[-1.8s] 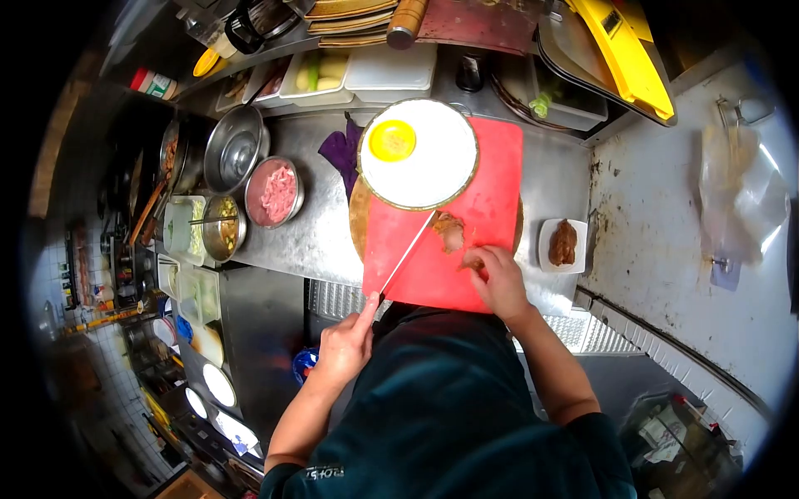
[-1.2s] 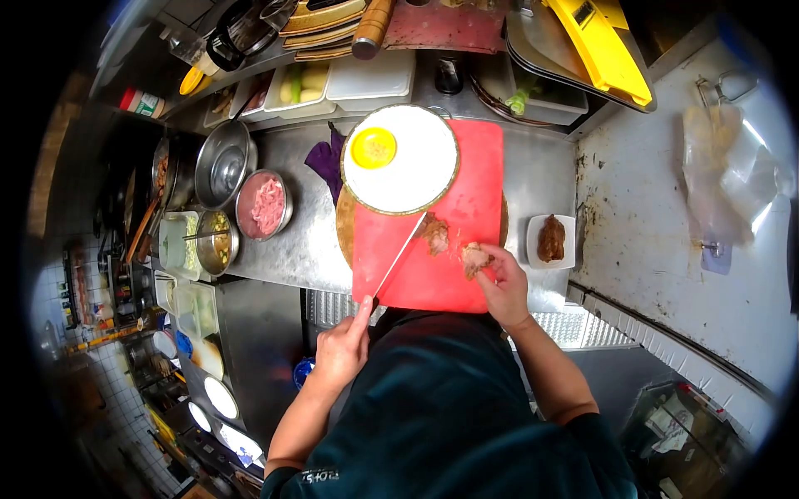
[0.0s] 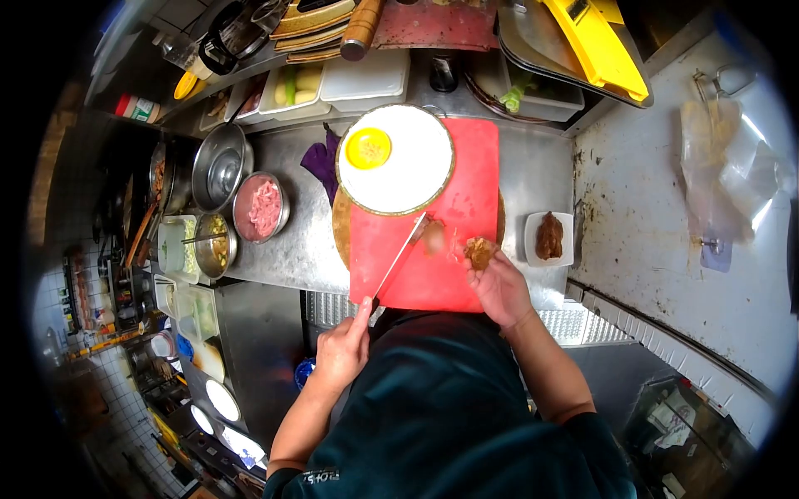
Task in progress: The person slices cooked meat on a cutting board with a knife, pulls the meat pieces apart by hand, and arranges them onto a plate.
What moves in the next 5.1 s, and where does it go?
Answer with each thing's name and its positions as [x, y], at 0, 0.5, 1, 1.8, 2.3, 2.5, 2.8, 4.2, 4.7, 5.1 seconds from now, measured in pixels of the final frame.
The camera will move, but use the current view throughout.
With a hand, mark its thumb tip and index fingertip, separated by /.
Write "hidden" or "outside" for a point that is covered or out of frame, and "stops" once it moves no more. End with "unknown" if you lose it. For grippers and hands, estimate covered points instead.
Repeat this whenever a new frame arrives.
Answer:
cleaver with wooden handle: [393, 264] [394, 266] [401, 268] [424, 274] [433, 282] [433, 282] [433, 283] [434, 278] [435, 272] [437, 264]
chunk of cooked meat: [479, 252] [465, 256] [459, 256] [451, 257] stops
left hand: [363, 327]/[369, 296] [363, 329]/[368, 299] [366, 332]/[374, 300] [374, 332]/[395, 297] [383, 344]/[412, 310] [384, 347]/[411, 312] [382, 348]/[411, 312] [381, 346]/[411, 305] [387, 337]/[416, 293] [392, 330]/[420, 282]
right hand: [489, 259]/[478, 236] [472, 262]/[468, 244] [456, 267]/[462, 248] [452, 271]/[451, 257] [451, 277]/[447, 258] [452, 276]/[446, 258] [453, 276]/[447, 258] [451, 276]/[446, 255] [452, 270]/[450, 253] [452, 268]/[450, 253]

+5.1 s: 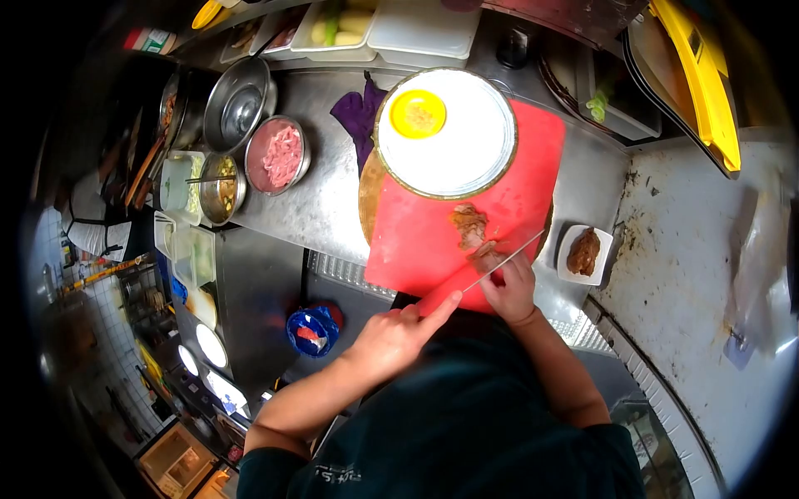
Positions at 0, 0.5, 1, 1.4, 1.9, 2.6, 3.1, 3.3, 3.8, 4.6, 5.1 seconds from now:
cleaver with wooden handle: [477, 271] [495, 251] [494, 262] [473, 287] [480, 280] [505, 245] [478, 282] [472, 287] [482, 276] [505, 244] [477, 286]
left hand: [411, 331]/[456, 290] [429, 306]/[469, 268] [419, 317]/[461, 284] [400, 347]/[443, 314] [408, 339]/[452, 302] [434, 299]/[476, 264] [401, 338]/[447, 306] [398, 341]/[442, 309] [409, 334]/[454, 301] [436, 298]/[475, 264] [402, 338]/[449, 308]

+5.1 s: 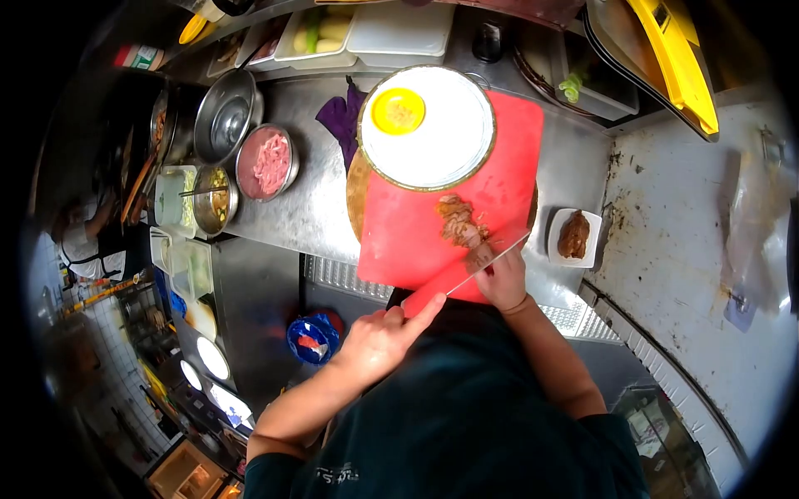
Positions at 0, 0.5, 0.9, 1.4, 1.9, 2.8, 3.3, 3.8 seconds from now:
cleaver with wooden handle: [466, 271] [473, 258] [480, 248] [486, 231] [468, 268] [481, 251] [493, 232] [473, 266]
left hand: [396, 329]/[439, 294] [405, 324]/[448, 282] [409, 310]/[455, 268] [418, 290]/[457, 249] [394, 328]/[439, 291] [411, 316]/[455, 274] [425, 290]/[465, 252] [403, 321]/[443, 286]

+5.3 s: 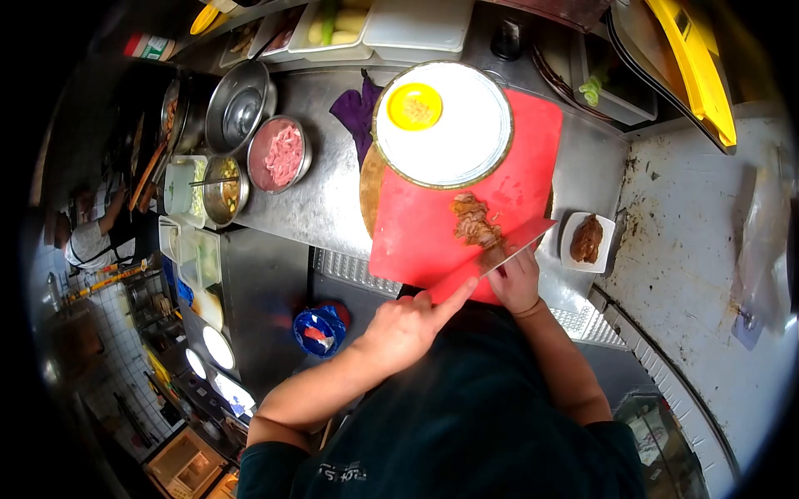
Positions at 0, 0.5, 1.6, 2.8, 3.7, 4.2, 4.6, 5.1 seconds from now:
cleaver with wooden handle: [494, 254] [502, 243] [491, 261] [504, 231] [497, 259] [508, 251] [520, 234] [507, 241]
left hand: [422, 316]/[470, 276] [429, 295]/[474, 260] [417, 321]/[461, 283] [435, 288]/[473, 251] [418, 316]/[465, 278] [429, 308]/[477, 267] [445, 286]/[488, 251] [435, 297]/[473, 262]
right hand: [491, 260]/[493, 246] [494, 258]/[496, 250] [490, 262]/[494, 248] [495, 259]/[497, 251] [495, 260]/[496, 248] [495, 258]/[498, 250] [496, 257]/[499, 250] [514, 262]/[518, 251]

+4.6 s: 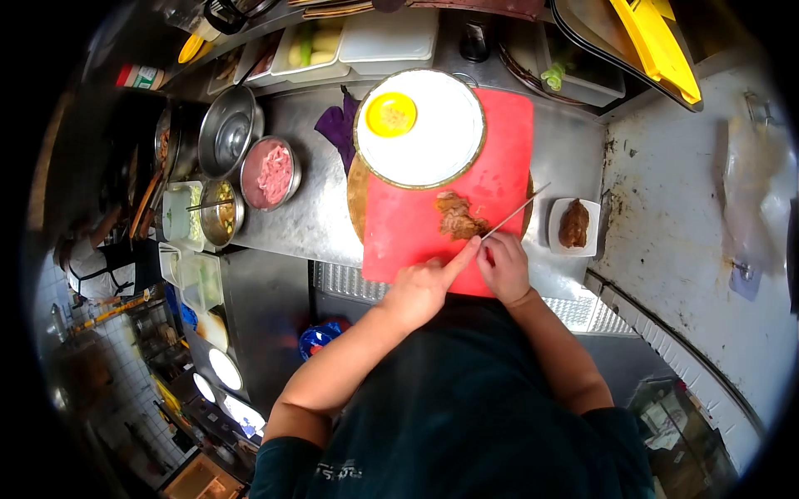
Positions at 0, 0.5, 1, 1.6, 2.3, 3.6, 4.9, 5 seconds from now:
cleaver with wooden handle: [502, 222] [488, 227] [483, 237] [480, 238] [487, 240] [320, 206] [323, 198] [323, 198]
chunk of cooked meat: [483, 237] [490, 239] [490, 240] [498, 241] [509, 266] [506, 214] [491, 265] [487, 268]
left hand: [435, 280]/[472, 241] [426, 291]/[457, 252] [423, 301]/[451, 265] [425, 303]/[449, 265] [428, 301]/[455, 264] [328, 241]/[315, 224] [475, 266]/[480, 253] [474, 269]/[478, 257]
right hand: [483, 249]/[485, 241] [501, 252]/[503, 240] [486, 257]/[487, 249] [502, 256]/[506, 248] [512, 275]/[515, 268] [525, 214]/[515, 207] [498, 282]/[502, 269] [495, 283]/[499, 270]

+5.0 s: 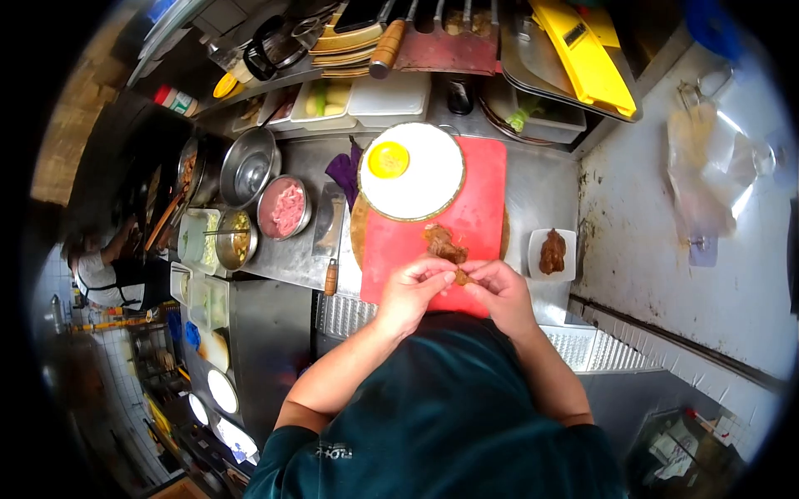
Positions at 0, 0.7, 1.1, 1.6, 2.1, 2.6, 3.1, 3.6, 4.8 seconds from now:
chunk of cooked meat: [461, 276] [485, 371] hidden hidden hidden hidden hidden hidden hidden
thin slice of cooked meat: hidden hidden hidden hidden hidden [451, 251] [440, 246] [420, 171] [424, 149]
small slice of cooked meat: hidden hidden hidden hidden hidden [464, 256] [465, 258] [463, 217] [432, 153]
left hand: [449, 276]/[452, 266] [413, 268]/[416, 263] [424, 273]/[423, 268] [443, 264]/[444, 251] [450, 265]/[452, 250] [453, 258]/[455, 256] [436, 246]/[439, 240] [412, 171]/[413, 173] [421, 195]/[422, 192]
right hand: [468, 288]/[470, 276] [505, 369]/[508, 350] outside [463, 268]/[468, 252] [466, 264]/[469, 257] [468, 264]/[472, 260] [472, 259]/[470, 253] [467, 219]/[469, 218] [462, 211]/[467, 204]

